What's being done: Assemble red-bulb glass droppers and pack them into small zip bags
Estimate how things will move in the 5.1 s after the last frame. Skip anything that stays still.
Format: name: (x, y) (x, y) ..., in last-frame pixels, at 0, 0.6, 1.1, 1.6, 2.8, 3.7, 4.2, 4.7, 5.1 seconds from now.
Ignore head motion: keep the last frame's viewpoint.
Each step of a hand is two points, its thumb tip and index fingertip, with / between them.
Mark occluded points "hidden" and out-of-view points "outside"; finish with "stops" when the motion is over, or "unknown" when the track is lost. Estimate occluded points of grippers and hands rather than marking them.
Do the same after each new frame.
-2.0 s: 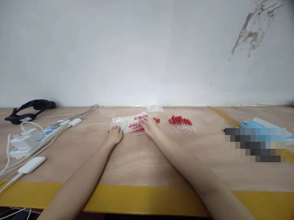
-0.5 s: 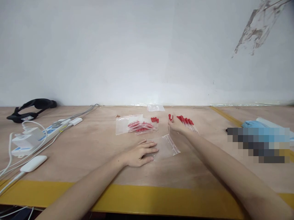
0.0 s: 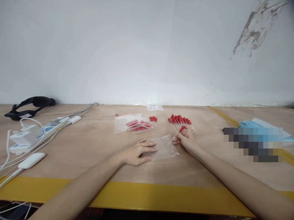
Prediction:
red-bulb glass dropper: (179, 133) (170, 143) (163, 149) (163, 149) (163, 149) (162, 149) (162, 153) hidden hidden
red-bulb glass dropper: hidden hidden hidden hidden (182, 128) (165, 146) (163, 150) (163, 151) hidden
red-bulb glass dropper: hidden hidden hidden hidden hidden hidden hidden (167, 119) (179, 133)
left hand: (151, 160)/(159, 150) (151, 160)/(159, 144) (151, 160)/(157, 143) (151, 160)/(159, 148) (151, 160)/(158, 148) (151, 160)/(156, 140) (151, 161)/(158, 148) (151, 161)/(158, 149) (151, 161)/(159, 147)
right hand: (175, 133)/(181, 127) (176, 145)/(178, 140) (169, 151)/(167, 149) (162, 127)/(164, 128) (183, 118)/(182, 119) (169, 146)/(170, 147) (167, 127)/(169, 127) (164, 121)/(167, 116) (178, 131)/(183, 127)

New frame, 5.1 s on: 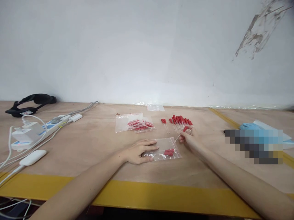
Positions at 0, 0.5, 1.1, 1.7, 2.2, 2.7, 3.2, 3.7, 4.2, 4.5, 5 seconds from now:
red-bulb glass dropper: (181, 134) (180, 138) (166, 147) (162, 148) (162, 148) (162, 147) hidden hidden hidden hidden hidden
red-bulb glass dropper: (166, 124) (166, 124) (166, 124) (166, 124) (165, 123) (184, 133) (173, 139) (165, 142) (162, 143) stops
red-bulb glass dropper: (164, 124) (164, 124) (164, 124) (164, 124) (164, 124) (164, 124) (164, 124) (164, 124) (167, 122) (166, 121) (183, 133)
left hand: (153, 161)/(161, 147) (153, 161)/(158, 140) unknown
right hand: (179, 131)/(185, 127) (179, 136)/(184, 134) (173, 148)/(172, 146) (173, 131)/(173, 131) (164, 125)/(165, 123) (180, 132)/(188, 126) (175, 139)/(177, 138) (169, 141)/(169, 143) (167, 126)/(167, 124) (167, 125)/(167, 120) (179, 132)/(186, 126)

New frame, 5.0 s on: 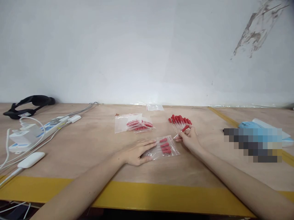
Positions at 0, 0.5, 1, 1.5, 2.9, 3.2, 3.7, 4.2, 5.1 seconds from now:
small clear zip bag: (162, 148) (162, 148) (161, 148) (162, 147) (154, 122) stops
small clear zip bag: hidden hidden (125, 123) (125, 123) (125, 123) (116, 120) (161, 148) (162, 142) (163, 147)
red-bulb glass dropper: (181, 133) (180, 134) (167, 144) hidden hidden hidden hidden hidden hidden
red-bulb glass dropper: hidden hidden hidden hidden hidden hidden hidden (173, 123) (184, 132)
left hand: (152, 161)/(158, 144) (152, 160)/(158, 144) (152, 160)/(158, 143) (152, 160)/(158, 142) (121, 127)/(122, 128) (112, 121)/(114, 120) (148, 145)/(157, 140) (155, 154)/(158, 144) (153, 156)/(158, 146)
right hand: (178, 132)/(185, 125) (178, 132)/(182, 131) (170, 142)/(172, 138) (171, 136)/(171, 140) (157, 125)/(160, 127) (165, 131)/(168, 135) (177, 124)/(179, 125) (173, 121)/(176, 122) (181, 130)/(189, 124)

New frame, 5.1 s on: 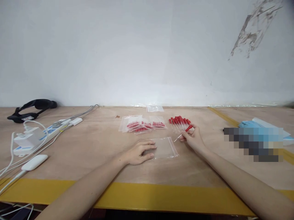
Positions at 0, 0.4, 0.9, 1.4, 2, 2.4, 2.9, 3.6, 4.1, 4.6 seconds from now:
red-bulb glass dropper: (184, 133) (180, 135) (173, 140) (170, 145) (164, 146) (164, 147) (162, 146) (162, 148) (163, 149) (164, 149)
red-bulb glass dropper: hidden hidden hidden hidden hidden hidden hidden (171, 125) (170, 122) (178, 129)
right hand: (181, 131)/(189, 125) (180, 131)/(185, 130) (180, 142)/(182, 138) (176, 148)/(177, 143) (171, 147)/(172, 145) (173, 149)/(173, 145) (169, 144)/(171, 147) (175, 149)/(174, 141) (169, 124)/(170, 123) (176, 127)/(180, 117)

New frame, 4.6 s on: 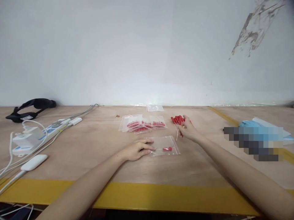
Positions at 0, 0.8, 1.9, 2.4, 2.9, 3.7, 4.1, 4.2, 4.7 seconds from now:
red-bulb glass dropper: (178, 129) (182, 137) (166, 145) (164, 147) (163, 147) hidden hidden hidden hidden
red-bulb glass dropper: hidden hidden hidden hidden (174, 123) (176, 136) (167, 143) (165, 143) (162, 145)
left hand: (151, 152)/(157, 150) (151, 152)/(156, 150) (151, 152)/(156, 141) (151, 153)/(156, 147) (151, 153)/(156, 148) (151, 153)/(156, 143) (151, 152)/(156, 140) (151, 152)/(156, 140) (151, 153)/(155, 145)
right hand: (176, 126)/(180, 117) (180, 136)/(183, 127) (171, 145)/(170, 145) (177, 134)/(178, 134) (176, 121)/(178, 123) (176, 133)/(178, 130) (173, 144)/(174, 141) (170, 144)/(173, 142) (181, 130)/(181, 129)

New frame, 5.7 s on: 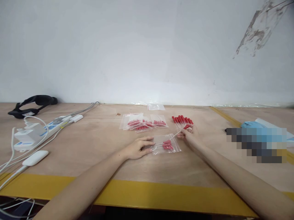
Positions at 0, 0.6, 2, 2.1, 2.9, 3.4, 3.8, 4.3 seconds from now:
red-bulb glass dropper: (182, 131) (169, 139) (163, 140) (162, 142) (161, 141) (160, 140) stops
red-bulb glass dropper: hidden hidden hidden hidden (175, 121) (184, 126) (182, 130) (171, 137)
right hand: (181, 129)/(186, 125) (170, 138)/(173, 135) (171, 136)/(169, 138) (173, 135)/(172, 137) (174, 122)/(177, 123) (179, 123)/(187, 116) (180, 127)/(185, 125) (176, 135)/(176, 134)

